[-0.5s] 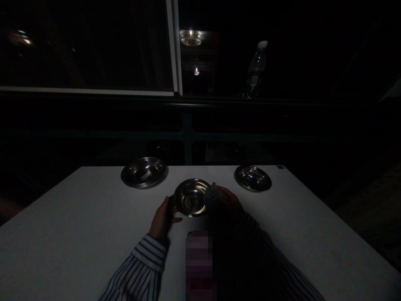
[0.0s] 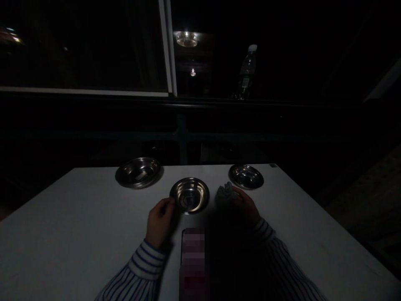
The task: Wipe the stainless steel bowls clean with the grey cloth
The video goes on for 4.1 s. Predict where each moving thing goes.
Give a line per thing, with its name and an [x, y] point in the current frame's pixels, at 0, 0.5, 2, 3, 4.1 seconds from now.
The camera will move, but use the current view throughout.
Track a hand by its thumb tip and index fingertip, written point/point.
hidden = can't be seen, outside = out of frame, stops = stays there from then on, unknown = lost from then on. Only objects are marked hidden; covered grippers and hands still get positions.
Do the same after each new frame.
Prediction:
grey cloth: [226, 196] [228, 199] [227, 183] [211, 174] [238, 193]
left hand: [176, 201]/[178, 201] [222, 207]/[220, 193] [209, 174]/[203, 174] [208, 173]/[213, 178] [222, 193]/[219, 188]
right hand: [229, 199]/[228, 188] [233, 205]/[229, 191] [234, 175]/[233, 166] [215, 189]/[211, 185] [259, 164]/[253, 163]

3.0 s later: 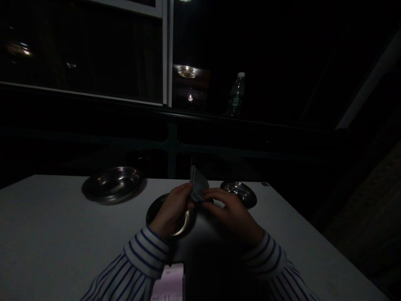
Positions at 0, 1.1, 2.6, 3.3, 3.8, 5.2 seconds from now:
grey cloth: [199, 186] [230, 211] [211, 211] [205, 214] [214, 202] [222, 210]
left hand: [196, 185]/[201, 191] [211, 210]/[207, 205] [209, 188]/[204, 184] [206, 190]/[207, 184] [181, 175]/[175, 171] [201, 206]/[198, 196]
right hand: [203, 204]/[198, 200] [252, 175]/[246, 175] [219, 196]/[216, 189] [219, 197]/[212, 196] [250, 178]/[251, 173] [246, 176]/[242, 181]

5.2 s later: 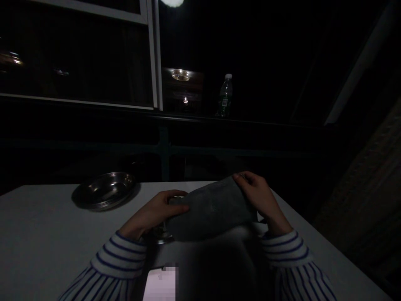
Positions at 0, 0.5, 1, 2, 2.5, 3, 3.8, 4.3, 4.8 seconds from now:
small stainless steel bowl: [160, 229] [160, 229] [160, 229] [160, 229] [160, 229] [160, 229] [165, 212] [169, 205] [178, 196]
grey cloth: [212, 210] [206, 212] [196, 192] [201, 215] [204, 209] [200, 205] [208, 198] [205, 199] [192, 188]
left hand: [190, 207]/[189, 197] [197, 195]/[200, 208] [187, 186]/[193, 188] [190, 199]/[190, 195] [182, 197]/[180, 187] [183, 189]/[182, 195] [180, 218]/[179, 221] [173, 187]/[174, 196] [175, 180]/[182, 184]
right hand: [234, 175]/[231, 180] [223, 185]/[220, 186] [188, 230]/[184, 222] [206, 195]/[199, 195] [208, 186]/[203, 186] [209, 192]/[200, 177] [213, 184]/[209, 178] [211, 186]/[205, 180] [189, 205]/[186, 185]

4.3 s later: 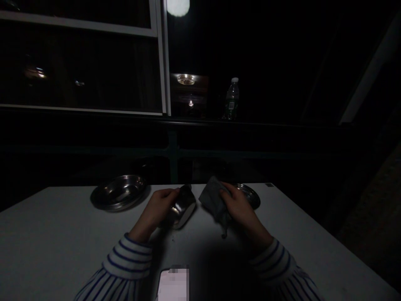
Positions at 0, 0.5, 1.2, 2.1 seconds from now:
small stainless steel bowl: [180, 207] [190, 198] [166, 181] [168, 178]
grey cloth: [215, 201] [202, 191] [187, 181] [190, 188]
left hand: [183, 190]/[184, 199] [186, 183]/[192, 187] [177, 175]/[185, 175] [173, 178]/[181, 186]
right hand: [220, 189]/[214, 183] [200, 207]/[196, 188] [189, 194]/[182, 177] [181, 204]/[175, 193]

